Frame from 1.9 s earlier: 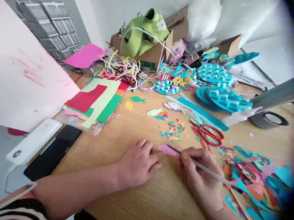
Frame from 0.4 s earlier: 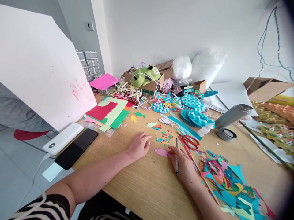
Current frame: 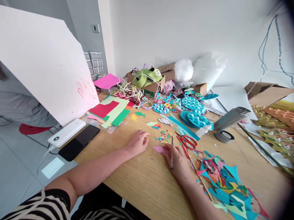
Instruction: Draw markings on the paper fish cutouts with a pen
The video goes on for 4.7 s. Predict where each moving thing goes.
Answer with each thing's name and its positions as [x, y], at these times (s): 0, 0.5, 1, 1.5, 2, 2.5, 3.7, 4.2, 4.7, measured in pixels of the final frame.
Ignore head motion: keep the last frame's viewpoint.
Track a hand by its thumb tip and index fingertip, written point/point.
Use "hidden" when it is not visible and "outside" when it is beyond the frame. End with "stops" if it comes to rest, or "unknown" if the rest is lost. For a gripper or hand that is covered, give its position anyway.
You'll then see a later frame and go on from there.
pen with black tip: [172, 153] [171, 154] [172, 154] [170, 153] [176, 154] [178, 153] [181, 149] [180, 154] [178, 150]
pink paper fish: [159, 149] [159, 149] [160, 150] [158, 148] [160, 147] [161, 147] [159, 142] [152, 123] [152, 123]
left hand: [145, 140]/[150, 136] [147, 140]/[150, 137] [157, 147]/[156, 143] [157, 150]/[158, 143] [156, 145]/[159, 149] [157, 147]/[160, 151] [154, 141]/[158, 139] [152, 120]/[151, 118] [153, 123]/[151, 120]
right hand: [165, 151]/[164, 146] [164, 151]/[162, 147] [166, 150]/[163, 147] [163, 151]/[160, 148] [165, 150]/[165, 146] [166, 149]/[168, 145] [168, 145]/[172, 143] [170, 145]/[172, 145] [168, 144]/[169, 145]

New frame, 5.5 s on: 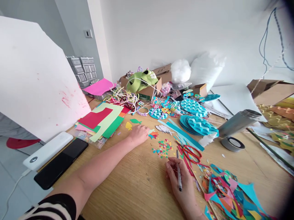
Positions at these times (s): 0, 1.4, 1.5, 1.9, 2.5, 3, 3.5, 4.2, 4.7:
pen with black tip: [179, 170] [178, 171] [178, 171] [178, 171] [178, 172] [178, 173] [173, 176] [164, 179] [167, 178]
pink paper fish: hidden hidden hidden [143, 126] [143, 126] [148, 132] stops
orange paper fish: [154, 133] [154, 133] [154, 133] [152, 136] [145, 166] [142, 166] [142, 165] [149, 172] [150, 172]
red paper fish: [156, 136] [156, 136] [156, 136] [153, 139] [146, 170] [135, 164] [146, 171] [141, 164] [146, 165]
blue paper fish: [152, 136] [152, 136] [152, 136] [148, 148] [142, 172] [140, 172] [143, 174] [147, 175] [147, 175]
left hand: [149, 135]/[148, 132] [148, 131]/[149, 130] [148, 132]/[151, 132] [148, 138]/[155, 138] [143, 165]/[147, 167] [149, 138]/[151, 135] [140, 177]/[143, 164] [143, 172]/[144, 166] [144, 171]/[144, 167]
right hand: [166, 163]/[168, 163] [166, 163]/[167, 163] [166, 164]/[167, 163] [166, 164]/[167, 163] [165, 164]/[166, 164] [166, 164]/[167, 164] [162, 170]/[162, 168] [154, 177]/[151, 170] [158, 174]/[155, 168]

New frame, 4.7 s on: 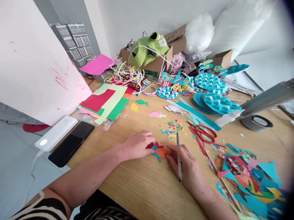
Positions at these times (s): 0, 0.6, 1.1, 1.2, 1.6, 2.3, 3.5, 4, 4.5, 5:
pen with black tip: [179, 158] [191, 155] [184, 158] [185, 158] [187, 156] [201, 158] [194, 157] [191, 158] [197, 157] [196, 155]
orange paper fish: [161, 153] [169, 146] [161, 152] [162, 153] [164, 153] [163, 152] [169, 147] [170, 145] stops
left hand: [153, 151]/[153, 147] [151, 147]/[151, 141] [157, 144]/[158, 143] [158, 147]/[161, 145] [158, 152]/[164, 148] [155, 152]/[161, 155] [166, 165]/[170, 153] stops
right hand: [169, 154]/[166, 149] [175, 150]/[177, 143] [169, 154]/[170, 149] [169, 154]/[170, 149] [173, 150]/[175, 145] [196, 151]/[181, 142] [180, 148]/[182, 154] [177, 149]/[177, 151] [182, 147]/[183, 152] [181, 147]/[183, 153]

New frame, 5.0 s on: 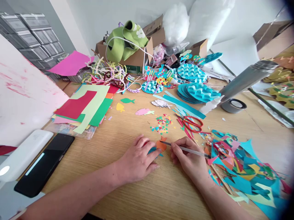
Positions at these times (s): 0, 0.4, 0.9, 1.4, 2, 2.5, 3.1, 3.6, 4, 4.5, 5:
left hand: [159, 166]/[163, 151] [160, 169]/[163, 152] stops

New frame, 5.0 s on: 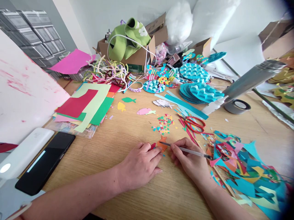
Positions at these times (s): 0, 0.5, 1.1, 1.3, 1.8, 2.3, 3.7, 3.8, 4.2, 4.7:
pen with black tip: [185, 150] [185, 150] [185, 150] [185, 150] [185, 150] [185, 150] [185, 150] [185, 150] [185, 151] [191, 147]
right hand: [170, 143]/[173, 149] [170, 144]/[173, 149] [170, 144]/[173, 149] [169, 144]/[173, 150] [170, 144]/[173, 149] [170, 144]/[173, 149] [169, 146]/[173, 151] [170, 145]/[173, 150] [168, 146]/[173, 151] [176, 141]/[177, 141]

